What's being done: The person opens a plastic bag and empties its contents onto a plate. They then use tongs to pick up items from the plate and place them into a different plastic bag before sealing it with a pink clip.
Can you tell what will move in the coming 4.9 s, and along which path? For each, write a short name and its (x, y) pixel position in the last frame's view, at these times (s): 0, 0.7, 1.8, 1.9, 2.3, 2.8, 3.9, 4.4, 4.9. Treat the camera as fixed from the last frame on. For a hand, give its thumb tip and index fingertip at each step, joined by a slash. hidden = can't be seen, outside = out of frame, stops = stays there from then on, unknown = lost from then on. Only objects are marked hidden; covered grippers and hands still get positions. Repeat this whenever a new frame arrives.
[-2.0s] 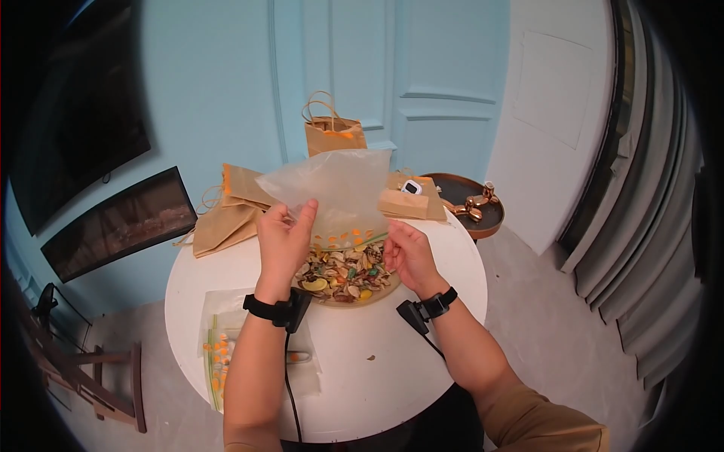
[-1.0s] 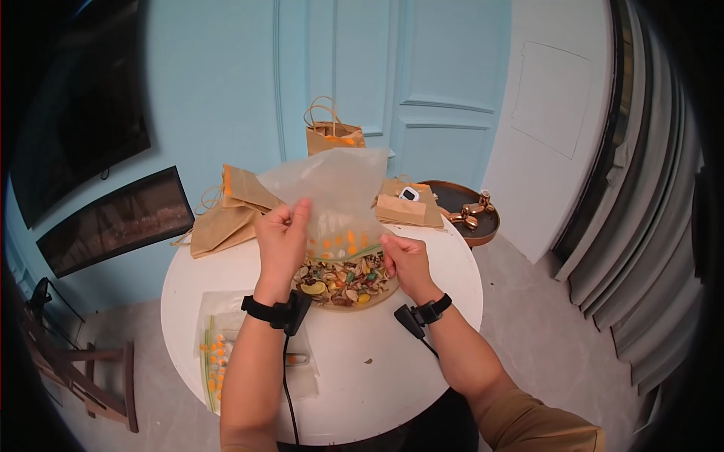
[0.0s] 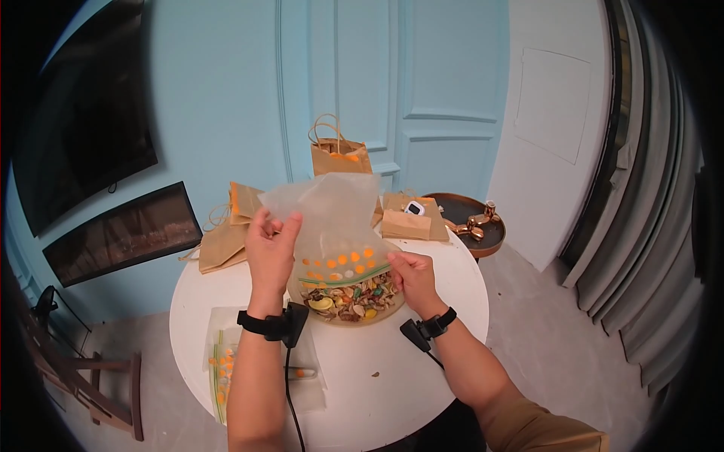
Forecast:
translucent zip bag with orange dots: (333, 224) (341, 232) (357, 234) (348, 242) (346, 287) (339, 305) (343, 274) (336, 276) (327, 283)
left hand: (293, 212)/(290, 209) (308, 219)/(313, 224) (312, 244)/(311, 230) (300, 235)/(302, 220) (296, 255)/(301, 240) (266, 278)/(282, 273) (280, 293)/(281, 303) (285, 298)/(288, 295) (277, 300)/(283, 301)
right hand: (390, 254)/(383, 264) (389, 255)/(382, 263) (416, 246)/(416, 237) (417, 247)/(409, 239) (397, 259)/(369, 264) (371, 271)/(360, 277) (396, 248)/(381, 250) (388, 253)/(375, 261) (377, 259)/(370, 270)

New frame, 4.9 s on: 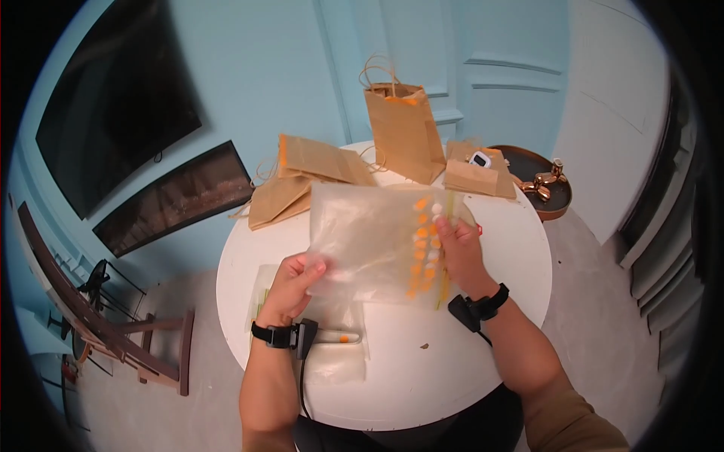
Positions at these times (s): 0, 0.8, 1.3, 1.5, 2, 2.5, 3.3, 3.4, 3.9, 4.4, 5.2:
translucent zip bag with orange dots: (379, 243) (264, 292) (270, 322) (276, 314) (273, 325) (283, 319) (233, 310) (239, 311) (256, 261) (279, 274) (277, 276)
clear zip bag with green and yellow seal: (329, 353) (329, 353) (329, 353) (329, 353) (329, 353) (329, 353) (329, 353) (329, 353) (329, 353) (329, 353) (373, 379)
metal tongs: (326, 337) (326, 337) (326, 337) (326, 337) (326, 337) (362, 339) (349, 276) (356, 263) (413, 222) (407, 228) (396, 255)
left hand: (322, 262)/(329, 262) (226, 314)/(232, 307) (252, 361)/(236, 340) (254, 354)/(237, 336) (245, 358)/(241, 343) (268, 364)/(260, 356) (218, 354)/(219, 343) (220, 353)/(221, 341) (223, 287)/(226, 277) (264, 329)/(235, 315) (303, 347)/(292, 349)
right hand: (438, 217)/(429, 229) (409, 261)/(401, 263) (411, 305)/(419, 304) (408, 307)/(416, 302) (383, 360)/(357, 341) (382, 350)/(396, 333) (376, 297)/(385, 290) (378, 288)/(390, 291) (409, 261)/(412, 258) (398, 263)/(410, 267) (392, 320)/(407, 295)

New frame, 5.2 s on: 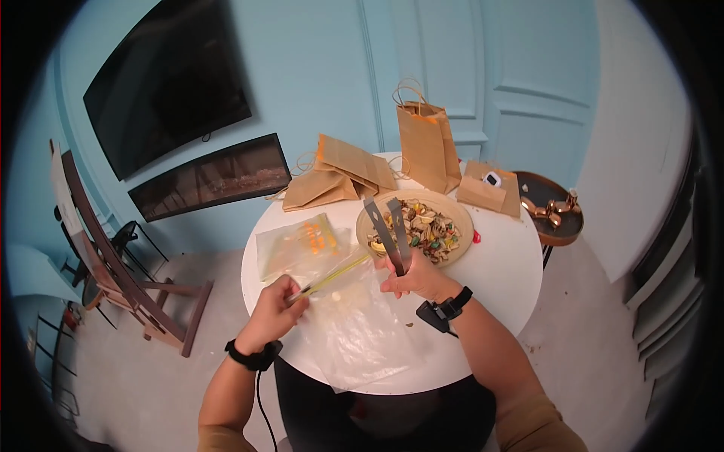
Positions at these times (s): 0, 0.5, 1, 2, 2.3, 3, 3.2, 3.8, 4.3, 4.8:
translucent zip bag with orange dots: (296, 246) (296, 246) (297, 242) (305, 245) (302, 239) (307, 241) (306, 237) (301, 235) (313, 236) (289, 190)
clear zip bag with green and yellow seal: (353, 322) (390, 317) (400, 321) (448, 343) (456, 342) (460, 331) (460, 330) (454, 333) (452, 332) (457, 326)
metal tongs: (391, 237) (390, 237) (392, 243) (405, 243) stops
left hand: (307, 300)/(298, 300) (308, 288)/(308, 267) (322, 289)/(311, 276) (296, 268)/(301, 268) (285, 259)/(288, 261) (303, 286)/(315, 253) (301, 272)/(308, 251) (292, 264)/(300, 249) (286, 247)/(292, 239) (261, 212)/(261, 206)

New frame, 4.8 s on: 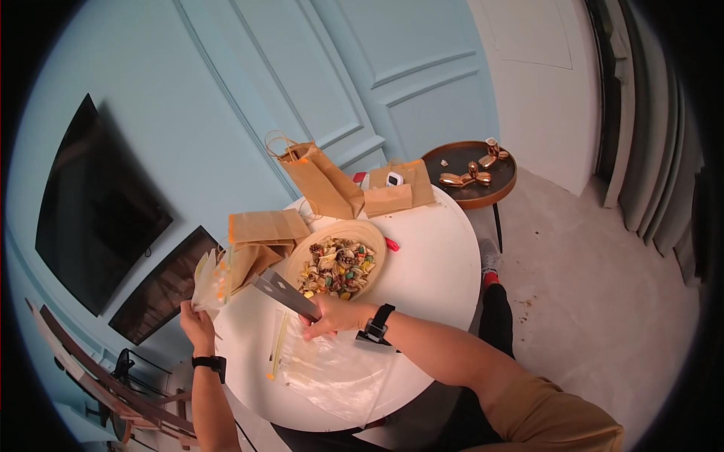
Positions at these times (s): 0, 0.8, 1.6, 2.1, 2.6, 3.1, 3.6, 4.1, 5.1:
translucent zip bag with orange dots: (210, 282) (241, 322) (235, 325) (229, 332) stops
clear zip bag with green and yellow seal: (334, 364) (332, 366) (327, 363) (304, 340) (306, 340) (297, 334) (295, 329) (283, 326) (307, 356)
metal tongs: (290, 296) (288, 297) (289, 297) (312, 259) (315, 255) (318, 247) (315, 253) (315, 254) (291, 279)
left hand: (199, 309)/(197, 305) (250, 343)/(247, 332) (243, 343)/(243, 340) (259, 305)/(262, 306) (272, 310)/(274, 316) (262, 301)/(273, 301) (257, 296)/(265, 291) (244, 297)/(253, 295) (308, 317)/(308, 325)
right hand: (304, 339)/(312, 327) (302, 339)/(310, 326) (304, 339)/(308, 323) (306, 305)/(318, 292) (305, 299)/(318, 287) (308, 291)/(320, 283) (307, 289)/(321, 288) (307, 286)/(321, 287) (292, 307)/(302, 316)

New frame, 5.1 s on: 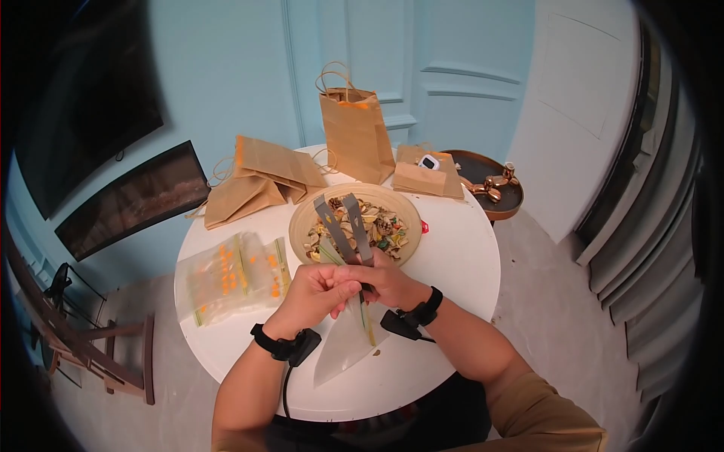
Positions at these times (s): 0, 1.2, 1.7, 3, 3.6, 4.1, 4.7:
clear zip bag with green and yellow seal: (345, 333) (342, 302) (332, 317) (332, 302) (328, 326) (310, 326) (321, 332)
metal tongs: (347, 232) (363, 222) (362, 225) (351, 225) (334, 239) (333, 249) (336, 260)
left hand: (358, 283)/(353, 293) (305, 315)/(314, 309) (327, 328)/(311, 314) (299, 283)/(285, 261) (312, 299)/(318, 296) (325, 311)/(296, 295) (329, 303)/(302, 291)
right hand: (342, 267)/(344, 280) (366, 273)/(360, 275) (360, 276)/(355, 269) (354, 263)/(351, 260) (346, 275)/(349, 276) (351, 280)/(362, 273) (357, 304)/(362, 291)

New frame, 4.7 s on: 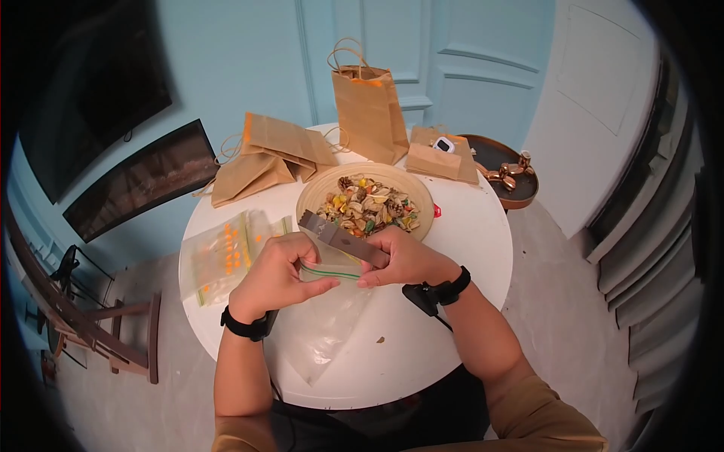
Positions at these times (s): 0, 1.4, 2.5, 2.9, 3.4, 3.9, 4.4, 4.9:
clear zip bag with green and yellow seal: (324, 315) (337, 329) (339, 331) (341, 334) (341, 334) (345, 336) (353, 340) (359, 335)
metal tongs: (343, 240) (445, 182) (455, 183) (446, 180) (455, 182) (437, 187) (446, 185) (398, 222)
small brown pine cone: (395, 208) (395, 208) (395, 208) (395, 208) (395, 208) (395, 208) (396, 209) (364, 285)
left hand: (333, 285)/(306, 271) (340, 291)/(319, 283) (344, 304)/(322, 296) (343, 306)/(321, 297) (343, 303)/(322, 294) (347, 299)/(338, 290) (352, 300)/(347, 294) (352, 293)/(346, 290)
right hand: (363, 288)/(369, 274) (456, 172)/(442, 152) (480, 163)/(452, 169) (475, 163)/(461, 164) (463, 167)/(454, 170) (432, 181)/(431, 174) (447, 170)/(445, 170) (397, 206)/(391, 203)

